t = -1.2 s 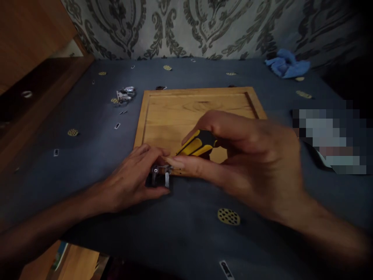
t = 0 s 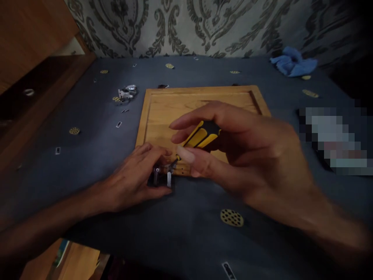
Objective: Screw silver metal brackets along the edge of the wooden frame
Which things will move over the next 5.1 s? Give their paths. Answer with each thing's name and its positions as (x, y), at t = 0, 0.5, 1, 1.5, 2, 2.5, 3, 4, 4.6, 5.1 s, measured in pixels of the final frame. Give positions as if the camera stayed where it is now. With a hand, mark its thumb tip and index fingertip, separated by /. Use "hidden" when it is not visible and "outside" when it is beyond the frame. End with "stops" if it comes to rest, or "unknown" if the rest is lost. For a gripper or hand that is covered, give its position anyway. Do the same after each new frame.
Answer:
yellow and black screwdriver: (195, 140) (205, 152) (204, 145) (192, 144) (194, 147) (193, 144) (191, 146) (193, 139) (186, 159) (229, 128)
right hand: (169, 151)/(170, 133) (164, 150)/(202, 162) (173, 142)/(207, 157) (173, 151)/(175, 139) (161, 157)/(190, 151) (159, 155)/(181, 151) (170, 157)/(190, 163) (168, 152)/(188, 145) (178, 170)/(163, 146) (193, 131)/(209, 138)

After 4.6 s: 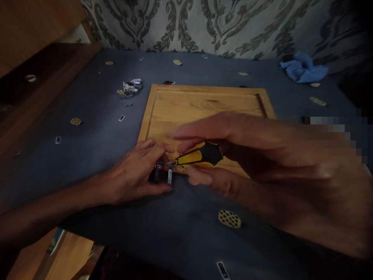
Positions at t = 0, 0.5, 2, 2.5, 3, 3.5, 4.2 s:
yellow and black screwdriver: (194, 156) (243, 127) hidden (206, 147) (206, 151) (191, 155) (194, 155)
right hand: (184, 167)/(173, 141) (203, 128)/(218, 137) unknown

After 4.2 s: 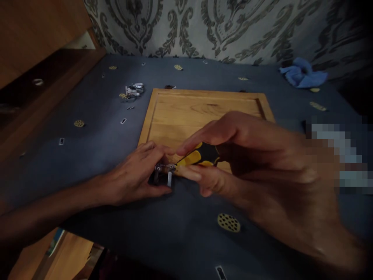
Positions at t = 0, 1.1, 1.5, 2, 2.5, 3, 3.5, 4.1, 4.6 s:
yellow and black screwdriver: (193, 158) (197, 150) (196, 158) (190, 155) (210, 138) (199, 144) (195, 154) (189, 155) (236, 138)
left hand: (170, 184)/(174, 162) (166, 182)/(173, 161) (169, 185)/(174, 158) (170, 182)/(174, 165) (165, 183)/(170, 163) (167, 184)/(172, 163) (169, 184)/(170, 168) (167, 182)/(172, 164) (165, 180)/(172, 160)
right hand: (179, 153)/(195, 160) (172, 159)/(193, 153) (156, 171)/(165, 153) (179, 164)/(169, 155) (196, 137)/(199, 135) (184, 148)/(191, 149) (181, 158)/(180, 155) (171, 162)/(195, 162) (199, 128)/(218, 150)

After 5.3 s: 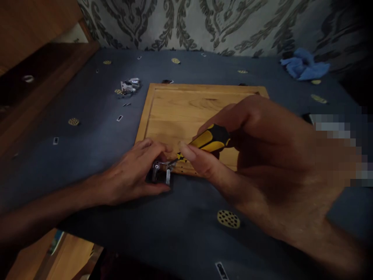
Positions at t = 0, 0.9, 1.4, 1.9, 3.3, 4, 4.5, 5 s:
yellow and black screwdriver: (200, 143) (189, 150) (195, 152) (197, 152) (206, 142) (200, 145) (188, 155) hidden
right hand: (177, 143)/(211, 151) (180, 161)/(167, 141) (172, 151)/(197, 163) (170, 154)/(196, 160) (181, 143)/(204, 149) (176, 150)/(193, 152) (180, 171)/(166, 155) (203, 124)/(215, 171)

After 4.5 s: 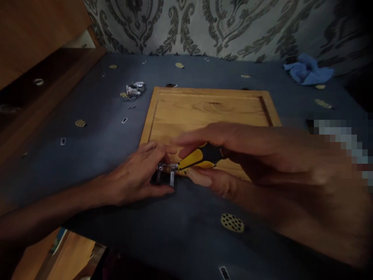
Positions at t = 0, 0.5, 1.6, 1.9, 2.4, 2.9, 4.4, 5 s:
yellow and black screwdriver: (195, 158) (246, 137) (213, 145) (204, 149) (199, 151) (228, 130) (196, 157) (197, 154)
right hand: (187, 174)/(173, 158) (210, 130)/(221, 174) (188, 145)/(212, 157) (186, 145)/(202, 160) (179, 152)/(192, 162) (206, 127)/(210, 130) (179, 167)/(176, 151) (180, 156)/(181, 151)

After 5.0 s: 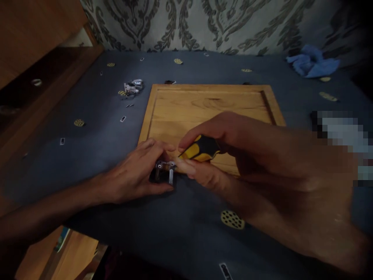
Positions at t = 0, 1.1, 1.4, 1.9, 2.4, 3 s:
yellow and black screwdriver: (193, 151) (200, 139) (197, 148) (198, 153) (253, 131) (264, 151)
left hand: (171, 182)/(173, 166) (170, 182)/(173, 158) (174, 184)/(176, 164) (171, 180)/(176, 157) stops
right hand: (176, 153)/(177, 148) (179, 143)/(187, 140) (170, 154)/(191, 155) (172, 145)/(204, 161) (236, 126)/(251, 137) (264, 135)/(276, 143)

